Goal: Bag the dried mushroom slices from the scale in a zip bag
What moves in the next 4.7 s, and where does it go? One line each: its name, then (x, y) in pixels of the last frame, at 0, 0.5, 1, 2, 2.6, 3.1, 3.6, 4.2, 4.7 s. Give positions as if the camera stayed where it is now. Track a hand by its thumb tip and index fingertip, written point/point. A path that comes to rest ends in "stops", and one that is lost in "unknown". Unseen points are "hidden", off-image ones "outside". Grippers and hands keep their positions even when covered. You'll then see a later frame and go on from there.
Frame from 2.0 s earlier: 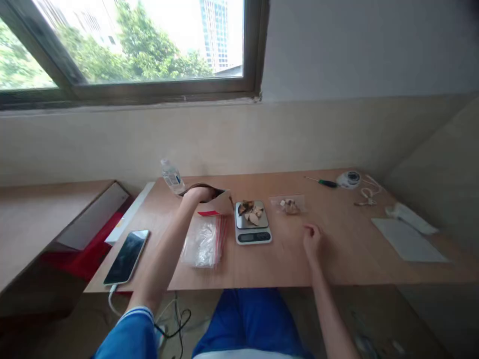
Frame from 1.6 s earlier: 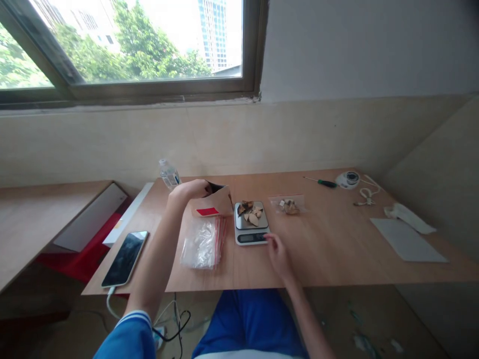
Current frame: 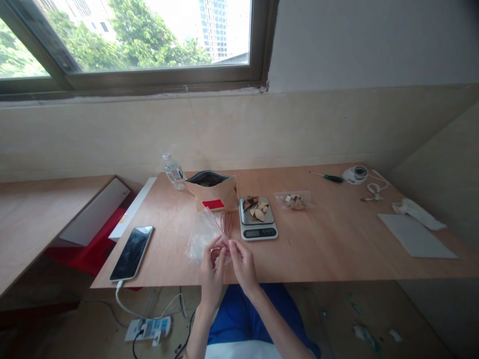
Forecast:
clear zip bag: (214, 233) (223, 228) (229, 231) (239, 218) (239, 219) (239, 220) (238, 221) stops
dried mushroom slices: (256, 207) (256, 207) (256, 207) (257, 207) (257, 208) (257, 208) (257, 207) (240, 221) (238, 224)
left hand: (224, 251)/(221, 238) (226, 251)/(228, 247) (228, 249)/(230, 250) (233, 225)/(233, 227) (233, 229)/(234, 230) (232, 231)/(232, 233) (232, 234)/(232, 235) stops
right hand: (230, 244)/(222, 245) (231, 245)/(227, 245) (238, 242)/(237, 246) (257, 215)/(258, 204) (269, 202)/(268, 201) (263, 200)/(261, 195) (259, 213)/(258, 206) (250, 200)/(243, 194) (248, 208)/(246, 200)

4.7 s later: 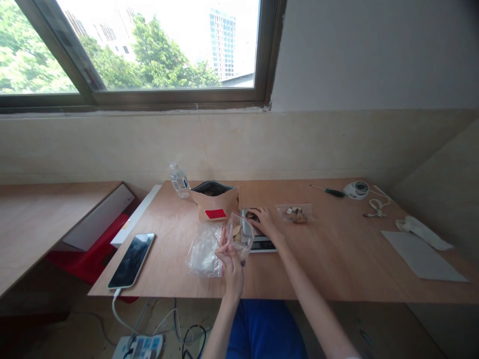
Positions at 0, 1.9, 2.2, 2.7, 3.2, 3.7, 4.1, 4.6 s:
clear zip bag: (239, 235) (244, 236) (250, 249) (258, 253) stops
dried mushroom slices: (239, 234) (246, 240) (253, 253) (258, 259) stops
left hand: (231, 247)/(230, 248) (233, 251)/(240, 247) (230, 243)/(220, 234) (241, 239)/(244, 244) (242, 239)/(244, 240) stops
right hand: (250, 219)/(248, 211) (249, 243)/(251, 229) (266, 238)/(261, 237) (275, 238)/(272, 242) (279, 238)/(278, 240) (283, 238)/(276, 236) (285, 238)/(281, 237) (283, 240)/(281, 238)

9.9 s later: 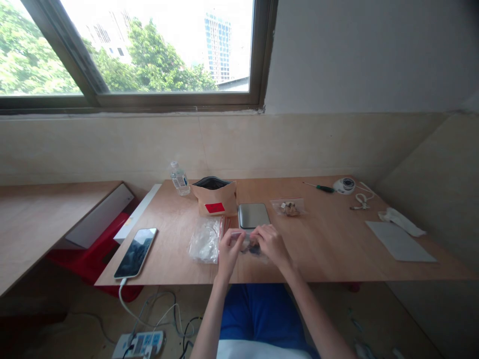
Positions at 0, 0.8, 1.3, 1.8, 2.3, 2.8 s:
clear zip bag: (249, 241) (249, 242) (251, 243) (252, 247) (252, 241) (259, 240)
dried mushroom slices: (251, 245) (250, 244) (252, 246) (252, 250) (253, 247) (261, 245)
left hand: (245, 235)/(246, 234) (242, 235)/(244, 235) (242, 235)/(243, 235) (246, 240)/(249, 240) (237, 229)/(242, 235) (232, 224)/(243, 236)
right hand: (254, 233)/(253, 239) (255, 234)/(251, 231) (263, 233)/(259, 239) (261, 236)/(258, 237) (268, 230)/(265, 230) (282, 224)/(279, 229)

